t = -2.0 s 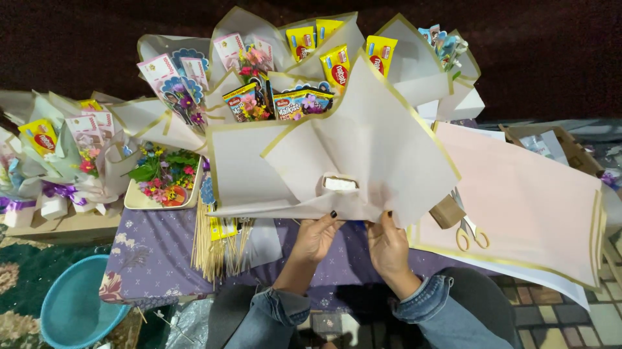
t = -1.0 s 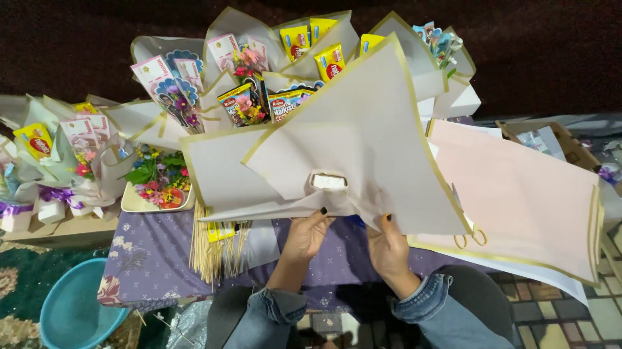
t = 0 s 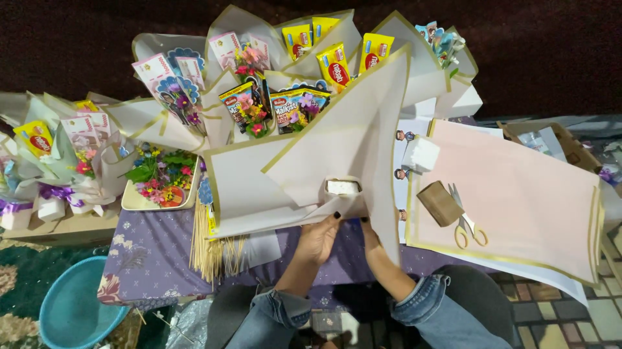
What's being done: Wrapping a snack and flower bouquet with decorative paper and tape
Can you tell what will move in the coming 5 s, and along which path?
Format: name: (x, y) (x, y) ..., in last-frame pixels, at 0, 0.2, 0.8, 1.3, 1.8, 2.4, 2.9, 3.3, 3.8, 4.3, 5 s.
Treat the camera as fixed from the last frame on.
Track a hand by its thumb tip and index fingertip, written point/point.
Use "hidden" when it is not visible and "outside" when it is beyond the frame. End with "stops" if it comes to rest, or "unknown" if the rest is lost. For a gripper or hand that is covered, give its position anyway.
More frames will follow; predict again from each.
gold-edged paper bouquet wrap with foam base: (328, 163) (332, 163) (335, 165) (331, 163) (329, 160) (335, 160) (339, 165) (339, 166) (339, 163) (341, 159) (351, 150)
right hand: (364, 226)/(362, 213) (369, 223)/(364, 213) (375, 208)/(377, 204) (367, 209)/(371, 202) (367, 215)/(368, 208) (367, 210)/(363, 214) (360, 213)/(363, 214) (356, 211)/(370, 199) (357, 211)/(362, 208) (354, 211)/(360, 214) (360, 201)/(371, 211)

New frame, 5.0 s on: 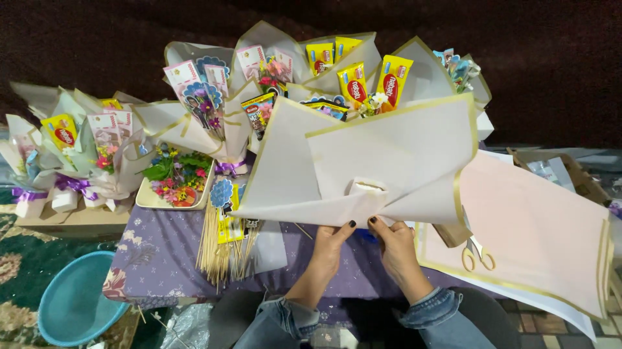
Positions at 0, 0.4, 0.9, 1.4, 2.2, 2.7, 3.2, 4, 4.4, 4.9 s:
gold-edged paper bouquet wrap with foam base: (364, 165) (372, 161) (370, 171) (382, 175) (381, 173) (388, 172) (376, 176) (379, 171) (375, 169) (376, 167)
left hand: (354, 227)/(342, 207) (346, 222)/(340, 208) (341, 222)/(336, 202) (337, 225)/(335, 205) (337, 216)/(335, 213) (338, 219)/(337, 213) (345, 223)/(338, 211) (346, 227)/(339, 218) (347, 226)/(346, 223) (352, 223)/(349, 222)

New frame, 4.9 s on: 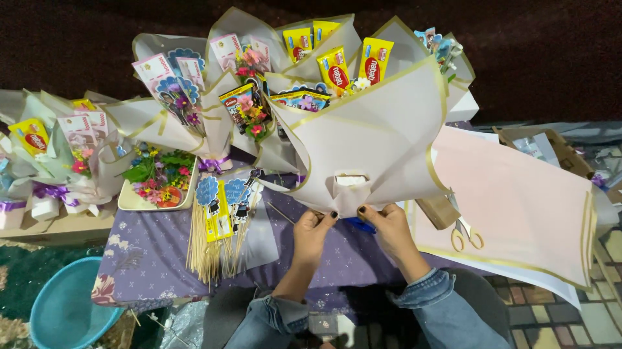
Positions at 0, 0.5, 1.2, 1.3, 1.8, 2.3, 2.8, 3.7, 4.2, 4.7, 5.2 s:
gold-edged paper bouquet wrap with foam base: (360, 153) (367, 154) (370, 155) (369, 154) (361, 155) (359, 153) (354, 190) (331, 169) (306, 168) (244, 156) (286, 156)
blue tape dispenser: (359, 224) (359, 224) (359, 224) (359, 224) (359, 224) (359, 224) (359, 224) (359, 224) (359, 224) (353, 210) (322, 229)
left hand: (338, 212)/(335, 212) (341, 219)/(332, 212) (345, 226)/(340, 210) (343, 226)/(335, 211) (328, 213)/(330, 218) (331, 212)/(322, 205) (337, 232)/(327, 208) (352, 223)/(331, 207) (328, 209)/(307, 198) (275, 176)/(262, 182) (318, 195)/(294, 188)
right hand: (360, 206)/(364, 204) (353, 206)/(358, 213) (359, 210)/(365, 209) (355, 213)/(364, 204) (360, 210)/(366, 213) (358, 211)/(360, 206) (347, 223)/(356, 208) (352, 218)/(352, 211) (369, 200)/(359, 193) (364, 216)/(369, 202) (321, 242)/(325, 224)

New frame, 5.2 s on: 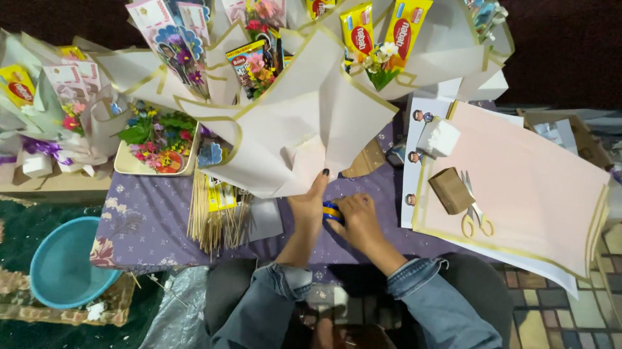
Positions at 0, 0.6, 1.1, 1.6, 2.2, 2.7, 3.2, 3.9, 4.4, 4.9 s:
gold-edged paper bouquet wrap with foam base: (296, 131) (325, 131) (337, 133) (346, 133) (346, 133) (343, 133) (340, 131) (336, 129) (336, 130) (352, 133)
blue tape dispenser: (332, 213) (346, 220) (344, 223) (347, 221) (350, 220) (349, 223) (349, 223) (348, 222) (353, 222) (353, 222)
left hand: (330, 176)/(303, 166) (350, 182)/(328, 169) (358, 186)/(337, 171) (357, 190)/(336, 172) (357, 190)/(328, 172) (356, 185)/(326, 167) (354, 184)/(323, 168) (354, 183)/(325, 167) (354, 180)/(329, 165) (363, 187)/(337, 173)
right hand: (328, 225)/(334, 206) (358, 223)/(349, 213) (344, 220)/(347, 220) (345, 216)/(349, 216) (348, 220)/(350, 222) (358, 224)/(359, 224) (359, 226)/(361, 225) (357, 226)/(358, 225) (377, 196)/(373, 190) (375, 189)/(382, 167)

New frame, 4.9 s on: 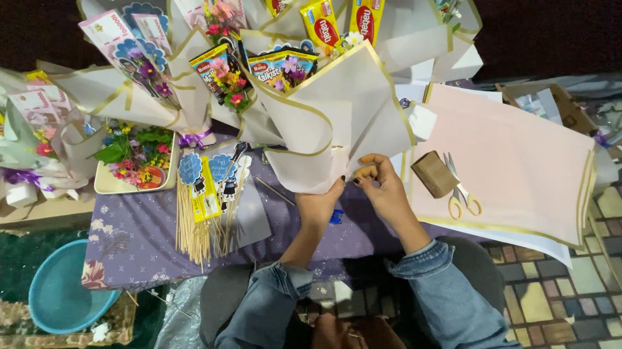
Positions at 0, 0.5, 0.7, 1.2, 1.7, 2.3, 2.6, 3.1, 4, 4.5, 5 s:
gold-edged paper bouquet wrap with foam base: (330, 126) (340, 125) (343, 127) (347, 127) (343, 129) (326, 131) (330, 132) (333, 133) (297, 128) (319, 128) (337, 128)
left hand: (347, 181)/(321, 168) (351, 186)/(328, 173) (353, 185)/(332, 171) (356, 188)/(331, 174) (357, 187)/(331, 174) (349, 184)/(324, 172) (353, 190)/(329, 172) (356, 188)/(329, 170) (327, 171)/(298, 159) (339, 181)/(312, 167) (345, 184)/(316, 166)
right hand: (358, 182)/(363, 159) (357, 182)/(360, 163) (357, 183)/(361, 164) (355, 181)/(367, 165) (353, 181)/(372, 167) (353, 179)/(362, 181) (350, 181)/(355, 179) (350, 183)/(355, 178) (355, 206)/(349, 199) (337, 222)/(339, 211) (336, 215)/(343, 214)

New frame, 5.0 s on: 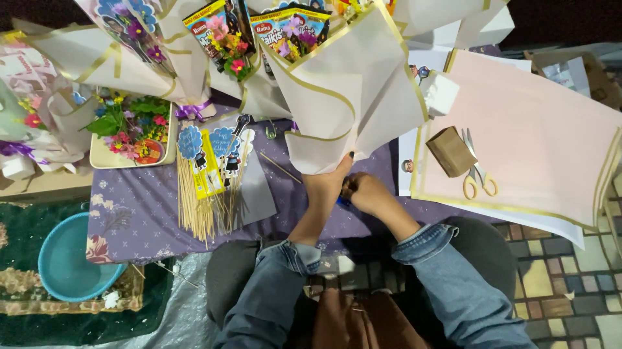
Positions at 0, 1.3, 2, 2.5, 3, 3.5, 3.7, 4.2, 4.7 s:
gold-edged paper bouquet wrap with foam base: (345, 97) (343, 98) (339, 94) (330, 96) (342, 97) (345, 100) (344, 99) (336, 102) (332, 103)
left hand: (352, 159)/(321, 139) (356, 154)/(320, 139) (351, 154)/(319, 137) (354, 149)/(326, 140) (362, 153)/(331, 143) (367, 154)/(332, 142) (368, 153)/(331, 140) (373, 155)/(334, 141) (363, 160)/(332, 147)
right hand: (342, 192)/(348, 190) (355, 198)/(357, 195) (356, 202)/(356, 198) (372, 166)/(369, 164) (370, 166)/(368, 166) (371, 164)/(370, 164) (369, 165)/(370, 163) (370, 165)/(375, 161) (366, 164)/(391, 148)

